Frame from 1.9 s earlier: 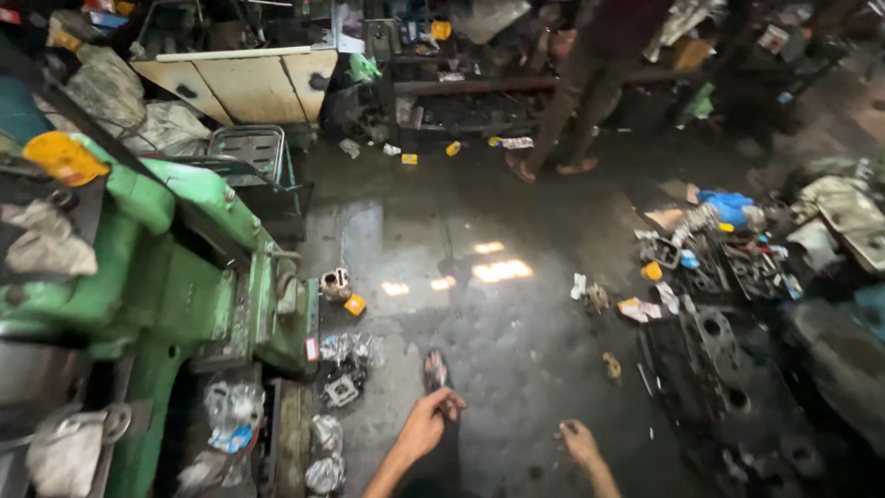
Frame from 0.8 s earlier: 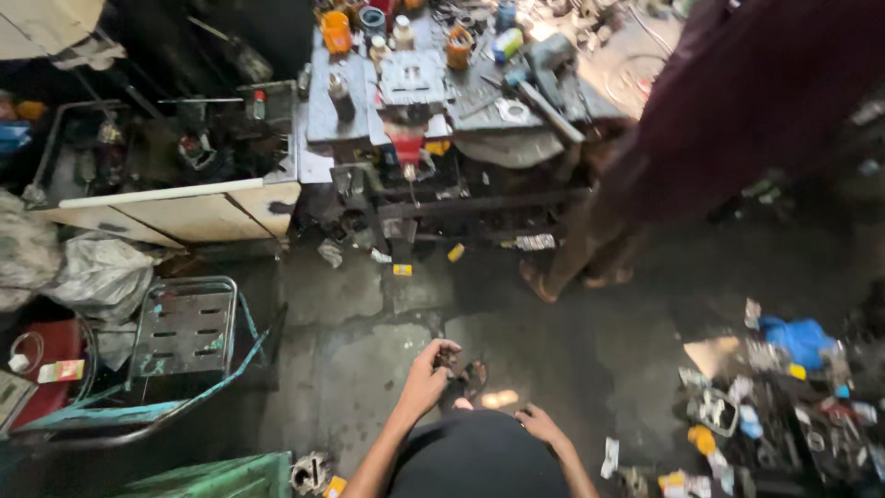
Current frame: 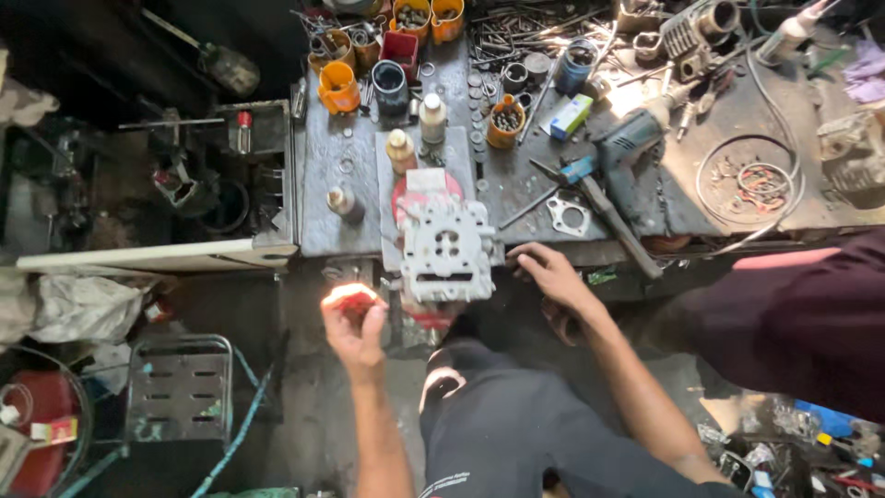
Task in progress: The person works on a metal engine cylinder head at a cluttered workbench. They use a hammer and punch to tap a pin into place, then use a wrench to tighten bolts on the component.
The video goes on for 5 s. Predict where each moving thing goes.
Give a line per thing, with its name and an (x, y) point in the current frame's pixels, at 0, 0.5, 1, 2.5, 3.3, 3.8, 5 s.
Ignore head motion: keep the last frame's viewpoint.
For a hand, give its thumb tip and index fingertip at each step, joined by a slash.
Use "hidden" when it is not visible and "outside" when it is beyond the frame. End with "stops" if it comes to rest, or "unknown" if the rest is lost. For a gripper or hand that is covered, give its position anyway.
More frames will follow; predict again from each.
slim metal rod: hidden hidden hidden (526, 26) (531, 48) (501, 84) (501, 84)
left hand: (379, 308)/(357, 294) (440, 239)/(427, 217) (470, 238)/(454, 221) (457, 240)/(452, 233) (460, 235)/(457, 229) (456, 248)/(451, 243) (454, 239)/(451, 237)
right hand: (519, 258)/(508, 256) (490, 188)/(481, 190) (490, 155)/(480, 159) (533, 2)/(527, 0) (532, 22)/(529, 12) (545, 85)/(524, 77) (539, 115)/(549, 123)

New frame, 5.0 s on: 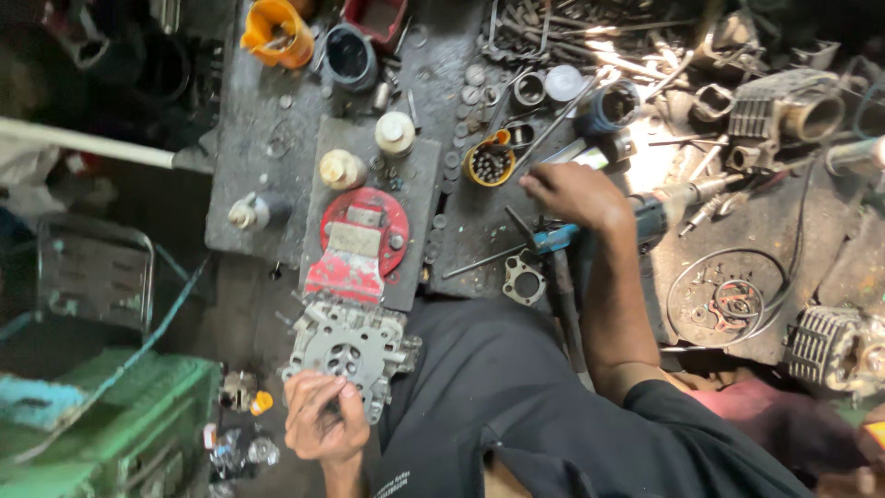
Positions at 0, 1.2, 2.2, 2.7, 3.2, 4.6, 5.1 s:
thin steel punch: hidden hidden hidden hidden hidden (434, 57) (321, 443)
yellow cup of steel balls: (489, 163) (487, 165) (483, 194) stops
left hand: (343, 378)/(337, 381) (346, 380)/(338, 383) (342, 367)/(336, 369) (354, 362)/(344, 363) (363, 353)/(356, 356) (332, 372)/(325, 372) outside
right hand: (525, 186)/(537, 189) (484, 202)/(471, 151) outside outside outside (464, 12)/(444, 7) (318, 413)/(309, 412)

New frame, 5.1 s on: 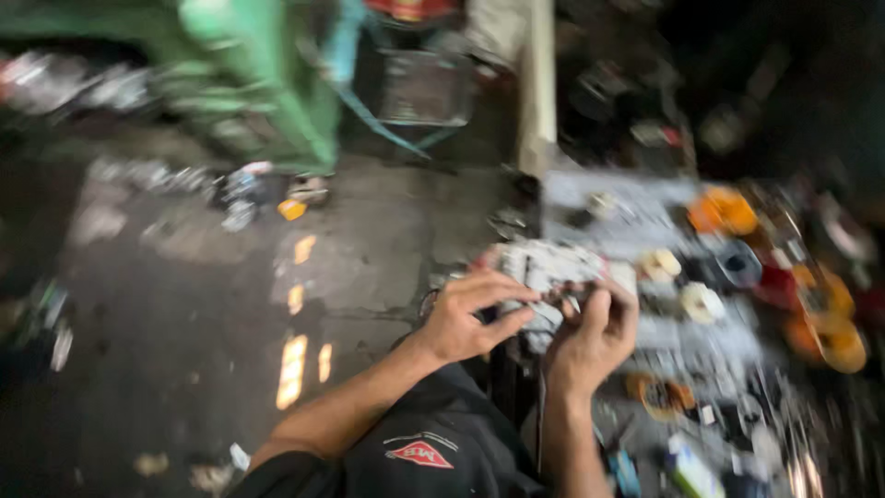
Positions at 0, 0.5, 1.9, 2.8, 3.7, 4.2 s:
thin steel punch: (556, 295) (280, 267) outside hidden outside outside
left hand: (532, 313)/(533, 293) (251, 282)/(240, 280) outside outside outside outside
right hand: (601, 291)/(598, 284) (319, 254)/(320, 248) outside outside outside outside

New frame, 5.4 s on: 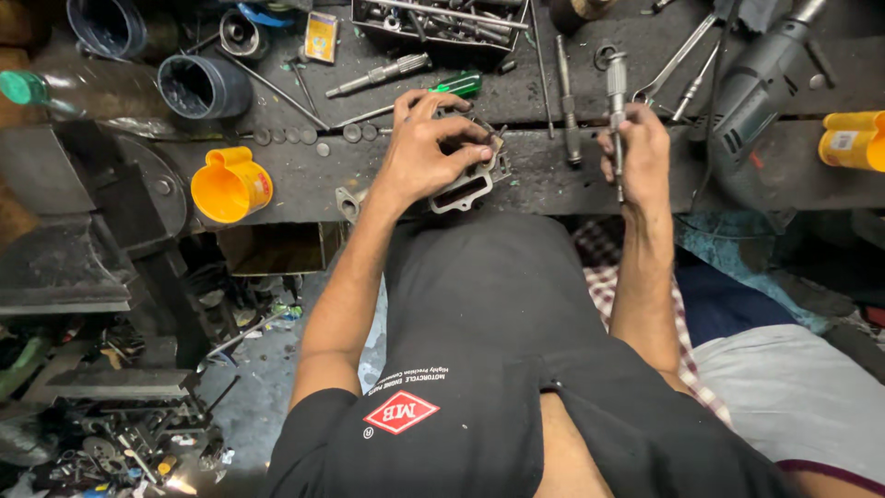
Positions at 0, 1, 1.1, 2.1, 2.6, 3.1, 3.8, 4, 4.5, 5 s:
finned metal cylinder head: (463, 169) (460, 172) (460, 171) (459, 176) (459, 175) (455, 180) stops
splined steel shaft with flared head: (617, 122) (562, 157) (562, 157) (558, 169) (642, 193) (567, 173) (576, 169) (546, 183) (605, 187) (513, 199)
thin steel punch: (480, 127) (492, 138) (493, 138) (498, 137) (499, 135) (491, 150) stops
left hand: (486, 155)/(480, 141) (486, 156)/(476, 138) (486, 160)/(476, 141) (490, 171)/(495, 152) (487, 170)/(491, 153) (487, 177)/(493, 159) (484, 181)/(492, 162) (482, 183)/(491, 166) stops
right hand: (627, 120)/(612, 117) (563, 156)/(548, 148) (564, 155)/(547, 148) (556, 170)/(547, 161) (573, 190)/(592, 169) (550, 178)/(570, 165) (560, 179)/(584, 169) (534, 191)/(554, 173) (563, 200)/(588, 193) (518, 208)/(533, 191)

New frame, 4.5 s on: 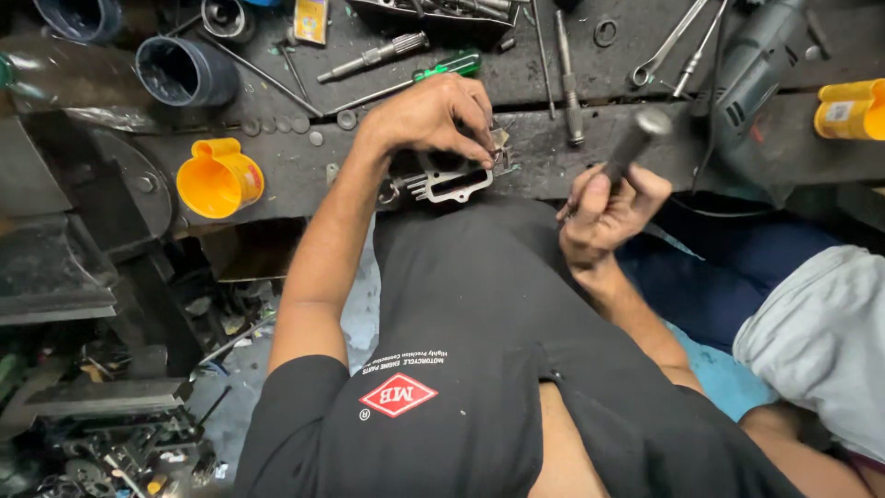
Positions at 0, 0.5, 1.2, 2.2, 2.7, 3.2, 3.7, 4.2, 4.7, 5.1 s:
finned metal cylinder head: (455, 165) (456, 169) (453, 168) (456, 156) (502, 147) (498, 126) (505, 110) (506, 116) stops
splined steel shaft with flared head: (617, 163) (522, 180) (561, 167) (600, 142) (608, 144) (603, 133) (607, 106) (582, 99) (583, 105) (633, 50)
thin steel punch: (491, 137) (491, 138) (492, 140) (398, 116) (398, 116) (447, 76) (500, 95) (506, 111) (521, 115) (522, 115)
left hand: (485, 166)/(492, 151) (484, 171)/(494, 152) (482, 176)/(490, 160) (447, 204)/(418, 160) (491, 191)/(458, 118) (448, 78)/(445, 77) (506, 76)/(509, 62) (510, 87)/(512, 79) (522, 96)/(522, 90) (524, 100)/(517, 102)
right hand: (574, 179)/(600, 169) (528, 190)/(543, 170) (542, 176)/(563, 163) (592, 134)/(611, 129) (602, 135)/(620, 131) (597, 121)/(615, 118) (599, 86)/(618, 83) (572, 77)/(590, 73) (570, 89)/(587, 67) (594, 42)/(610, 5)

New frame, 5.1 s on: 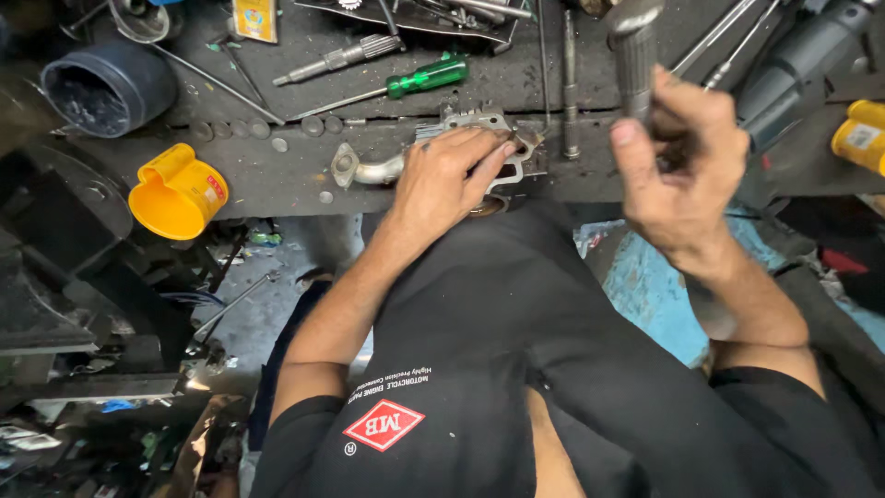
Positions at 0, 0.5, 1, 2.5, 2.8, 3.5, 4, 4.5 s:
finned metal cylinder head: (487, 160) (481, 151) (481, 156) (485, 157) (488, 161) (480, 167) (492, 153) (498, 194)
splined steel shaft with flared head: (639, 111) (581, 131) (732, 61) (617, 97) (623, 99) (626, 62) stops
thin steel punch: (509, 140) (518, 138) (517, 138) (516, 130) (476, 132) (393, 110) (440, 81) (495, 166)
left hand: (509, 153)/(501, 146) (511, 154)/(511, 140) (506, 156)/(501, 151) (507, 148)/(504, 128) (473, 139)/(480, 131) (391, 133)/(384, 122) (433, 125)/(430, 111) (497, 196)/(500, 182)
right hand: (591, 127)/(617, 81) (566, 147)/(580, 115) (622, 133)/(655, 102) (601, 114)/(632, 94) (610, 119)/(636, 96) (542, 163)/(552, 131) (537, 173)/(563, 146) (656, 79)/(707, 55)

